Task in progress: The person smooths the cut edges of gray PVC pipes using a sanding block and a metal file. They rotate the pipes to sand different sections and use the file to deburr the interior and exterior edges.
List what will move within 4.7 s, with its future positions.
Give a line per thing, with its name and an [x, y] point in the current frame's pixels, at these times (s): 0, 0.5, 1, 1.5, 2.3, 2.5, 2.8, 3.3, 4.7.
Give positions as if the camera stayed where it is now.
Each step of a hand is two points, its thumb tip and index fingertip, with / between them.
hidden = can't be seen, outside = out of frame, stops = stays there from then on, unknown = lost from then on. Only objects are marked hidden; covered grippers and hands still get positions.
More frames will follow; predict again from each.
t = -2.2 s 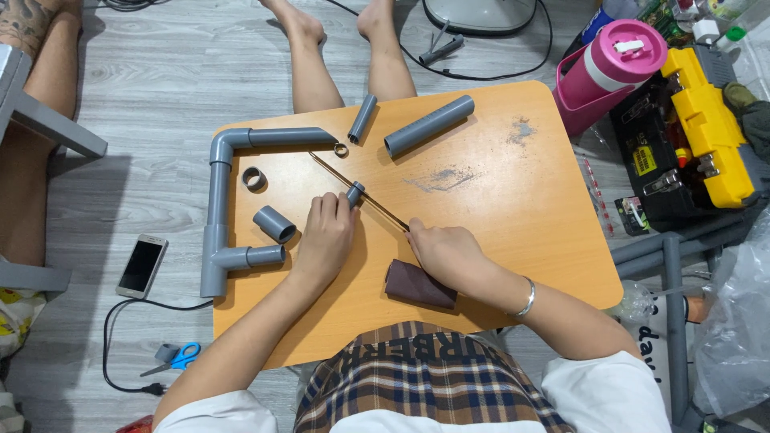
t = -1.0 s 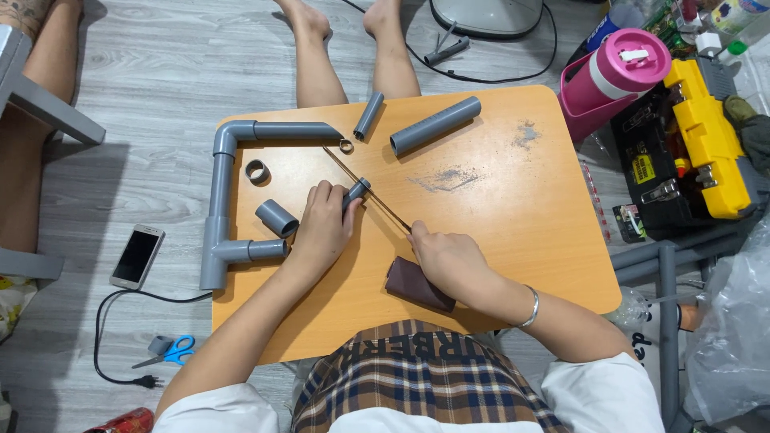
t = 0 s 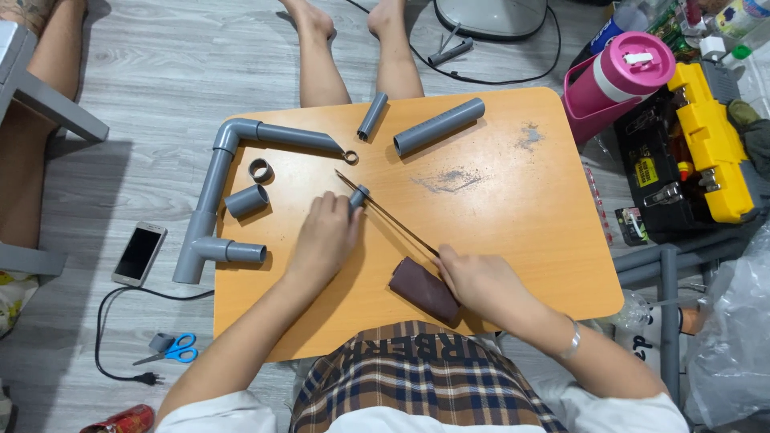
gray PVC pipe with notched end: [357, 198] [373, 208] [367, 206] [371, 208] [387, 225] [389, 227] [382, 221] [374, 265] [429, 317]
hacksaw blade with black taped handle: [395, 220] [405, 227] [402, 227] [401, 230] [397, 225] [399, 224] [388, 214] [423, 205] [434, 247]
left hand: [360, 211]/[346, 208] [377, 218]/[359, 220] [368, 210]/[356, 216] [373, 218]/[355, 221] [385, 236]/[367, 234] [387, 238]/[367, 233] [385, 237]/[367, 242] [376, 274]/[382, 268] [433, 347]/[453, 280]
right hand: [442, 263]/[451, 268] [452, 273]/[460, 276] [446, 275]/[454, 275] [444, 274]/[452, 279] [434, 268]/[444, 272] [435, 274]/[445, 277] [429, 258]/[441, 260] [458, 241]/[464, 242] [465, 335]/[475, 282]

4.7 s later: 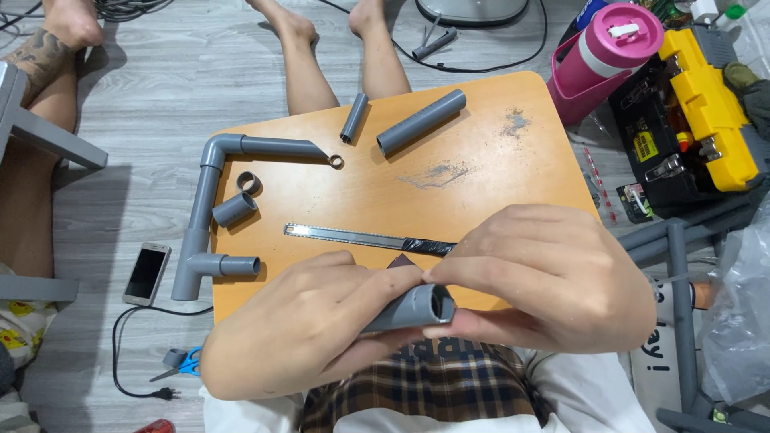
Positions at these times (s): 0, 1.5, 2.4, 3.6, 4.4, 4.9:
gray PVC pipe with notched end: [399, 312] [352, 262] [347, 273] [381, 306] [385, 312] [389, 285]
left hand: [410, 340]/[423, 273] [378, 286]/[403, 265] [370, 294]/[397, 265] [367, 340]/[408, 280] [394, 340]/[419, 304] [379, 309]/[418, 255]
right hand: [435, 326]/[439, 273] [423, 331]/[428, 312] [421, 327]/[432, 322] [435, 318]/[427, 307] [431, 335]/[432, 313] [402, 309]/[433, 291]

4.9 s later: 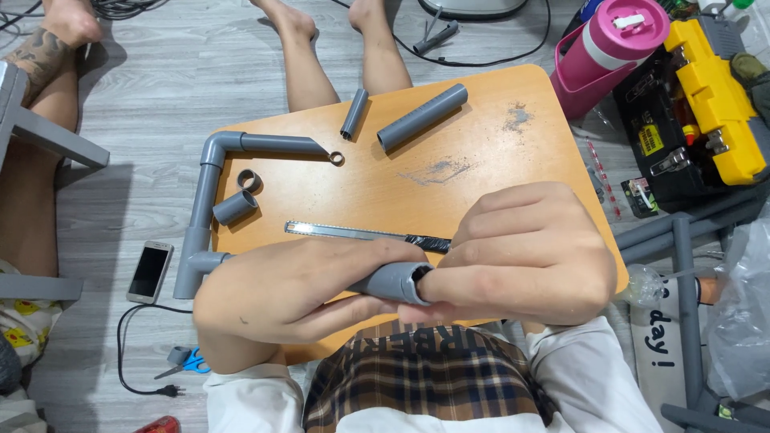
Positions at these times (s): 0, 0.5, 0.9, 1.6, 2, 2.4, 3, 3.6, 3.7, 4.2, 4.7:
gray PVC pipe with notched end: [385, 283] [398, 266] [398, 282] [381, 309] [381, 302] [380, 308] [379, 263] [360, 228] [360, 228] [364, 236] [373, 243]
left hand: [376, 307]/[414, 251] [399, 294]/[423, 247] [394, 289]/[420, 258] [374, 330]/[412, 292] [376, 330]/[411, 285] [371, 329]/[408, 297] [369, 274]/[399, 238] [368, 231]/[378, 204] [366, 230]/[377, 203] [374, 240]/[388, 209] [374, 246]/[391, 214]
right hand: [397, 306]/[428, 288] [381, 290]/[416, 279] [406, 301]/[413, 291] [382, 326]/[400, 312] [387, 333]/[404, 309] [380, 331]/[404, 317] [400, 286]/[408, 274] [389, 252]/[396, 250] [391, 258]/[400, 253] [399, 276]/[408, 268] [399, 267]/[406, 254]

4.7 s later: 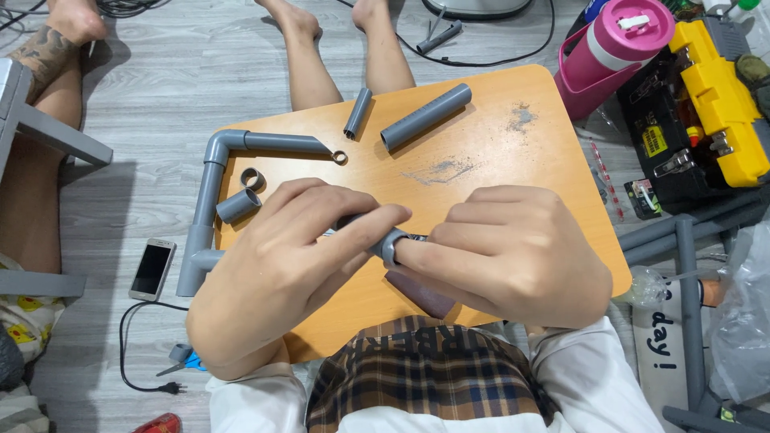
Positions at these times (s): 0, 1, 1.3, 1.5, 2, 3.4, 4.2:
gray PVC pipe with notched end: [378, 243] [381, 249] [382, 249] [381, 247] [383, 254] [357, 242] [356, 242]
left hand: [378, 246]/[397, 214] [372, 260]/[399, 219] [373, 256]/[398, 218] [372, 255]/[395, 215] [374, 262]/[401, 221] [378, 262]/[398, 228] [372, 264]/[396, 231]
right hand: [403, 267]/[411, 254] [409, 277]/[414, 263] [397, 271]/[412, 255] [399, 276]/[408, 256] [402, 282]/[408, 261] [403, 275]/[413, 265] [396, 278]/[419, 269]

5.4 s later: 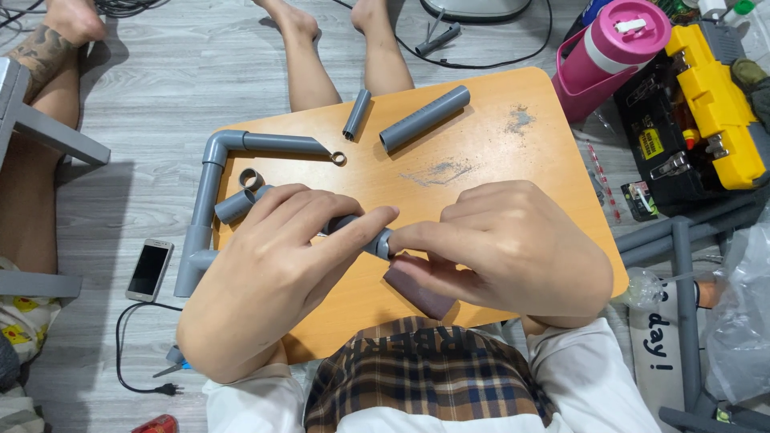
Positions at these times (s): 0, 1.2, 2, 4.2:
gray PVC pipe with notched end: [346, 227] [361, 234] [361, 234] [379, 222]
left hand: [360, 246]/[385, 212] [353, 243]/[378, 209] [349, 246]/[376, 206] [230, 385]/[262, 381]
right hand: [404, 269]/[404, 245] [405, 257]/[412, 250] [411, 268]/[425, 247] [437, 262]/[439, 246]

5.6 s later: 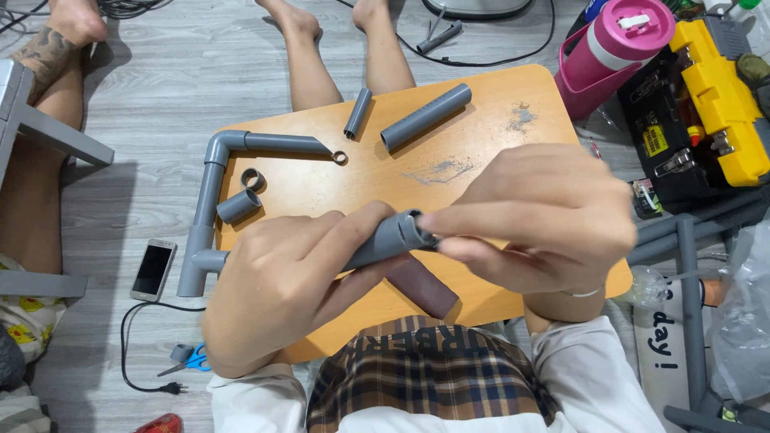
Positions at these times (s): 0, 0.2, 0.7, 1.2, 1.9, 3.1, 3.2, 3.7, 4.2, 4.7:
gray PVC pipe with notched end: [380, 241] [393, 248] [388, 270] [388, 284] [395, 289] [385, 275] [386, 283] [391, 297] [389, 284] [402, 257]
left hand: [390, 259]/[383, 209] [402, 268]/[394, 212] [401, 288]/[402, 236] [403, 319]/[400, 264] [406, 319]/[410, 252] [401, 307]/[402, 253] [400, 307]/[400, 266] [406, 320]/[393, 290] [393, 314]/[409, 256] [391, 284]/[396, 226]
right hand: [431, 248]/[443, 228] [404, 275]/[436, 211] [409, 237]/[445, 253] [412, 257]/[436, 270] [429, 327]/[451, 268] [385, 269]/[426, 250] [395, 255]/[430, 259] [412, 259]/[436, 280] [417, 303]/[443, 265] [369, 281]/[423, 246]

